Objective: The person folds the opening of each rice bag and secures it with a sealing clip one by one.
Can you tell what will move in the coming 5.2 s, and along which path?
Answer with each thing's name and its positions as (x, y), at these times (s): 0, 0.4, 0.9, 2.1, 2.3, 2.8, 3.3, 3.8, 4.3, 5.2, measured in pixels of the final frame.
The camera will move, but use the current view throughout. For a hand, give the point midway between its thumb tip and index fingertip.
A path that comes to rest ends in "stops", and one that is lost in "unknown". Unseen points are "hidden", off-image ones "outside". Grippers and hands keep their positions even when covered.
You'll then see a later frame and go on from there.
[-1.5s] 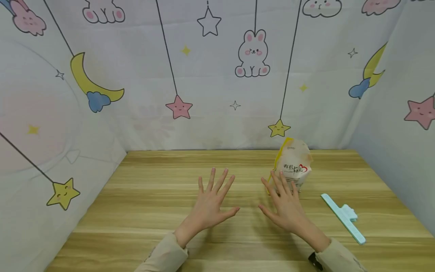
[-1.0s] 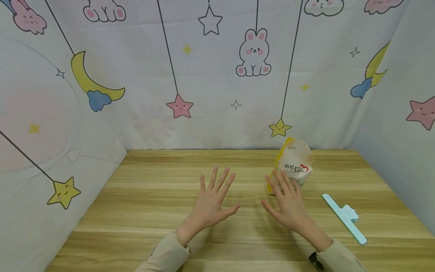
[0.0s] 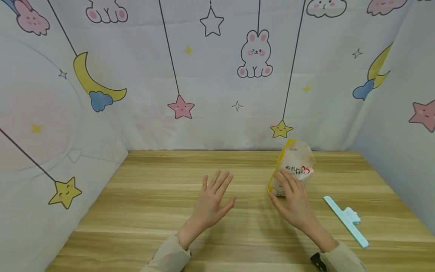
left hand: (230, 186) (230, 183) (232, 181) (239, 170) (240, 170) (244, 170) (247, 166) (255, 165) (259, 163) (265, 156)
right hand: (267, 182) (272, 180) (276, 178) (289, 173) (292, 170) (297, 168) (303, 165) (308, 165) (311, 163) (313, 163)

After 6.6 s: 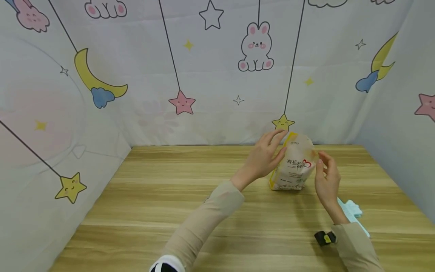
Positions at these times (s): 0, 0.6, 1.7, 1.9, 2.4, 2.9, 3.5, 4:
white and yellow rice bag: (294, 162) (294, 162) (294, 162) (294, 162) (296, 167) (295, 170) (297, 172) (298, 172)
left hand: (282, 139) (289, 137) (297, 138) (299, 138) (305, 140) (308, 143) (311, 146) (312, 149)

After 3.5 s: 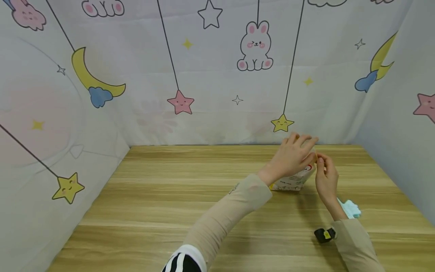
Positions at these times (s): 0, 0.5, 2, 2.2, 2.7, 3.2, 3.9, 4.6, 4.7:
left hand: (310, 146) (311, 149) (308, 153) (308, 152) (308, 153) (307, 153) stops

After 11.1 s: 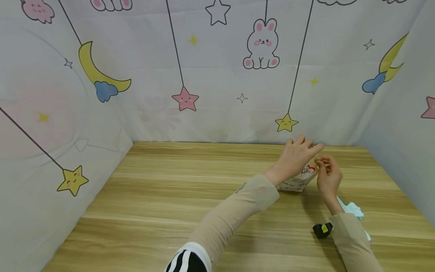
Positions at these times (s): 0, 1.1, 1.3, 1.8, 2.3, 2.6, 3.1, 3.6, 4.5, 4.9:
right hand: (312, 159) (312, 161) (312, 162) (313, 161) (313, 161) (314, 162) (316, 164) (318, 169) (323, 179) (326, 182)

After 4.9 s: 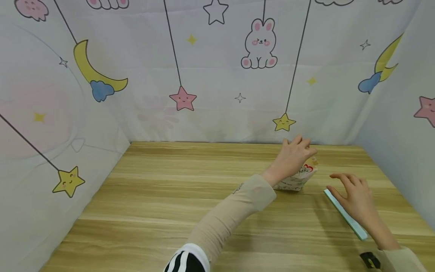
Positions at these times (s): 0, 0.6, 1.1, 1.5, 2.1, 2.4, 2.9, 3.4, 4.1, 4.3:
right hand: (323, 181) (329, 185) (328, 192) (329, 197) (332, 201) (335, 202) (336, 204) (335, 205) (337, 203) (337, 202)

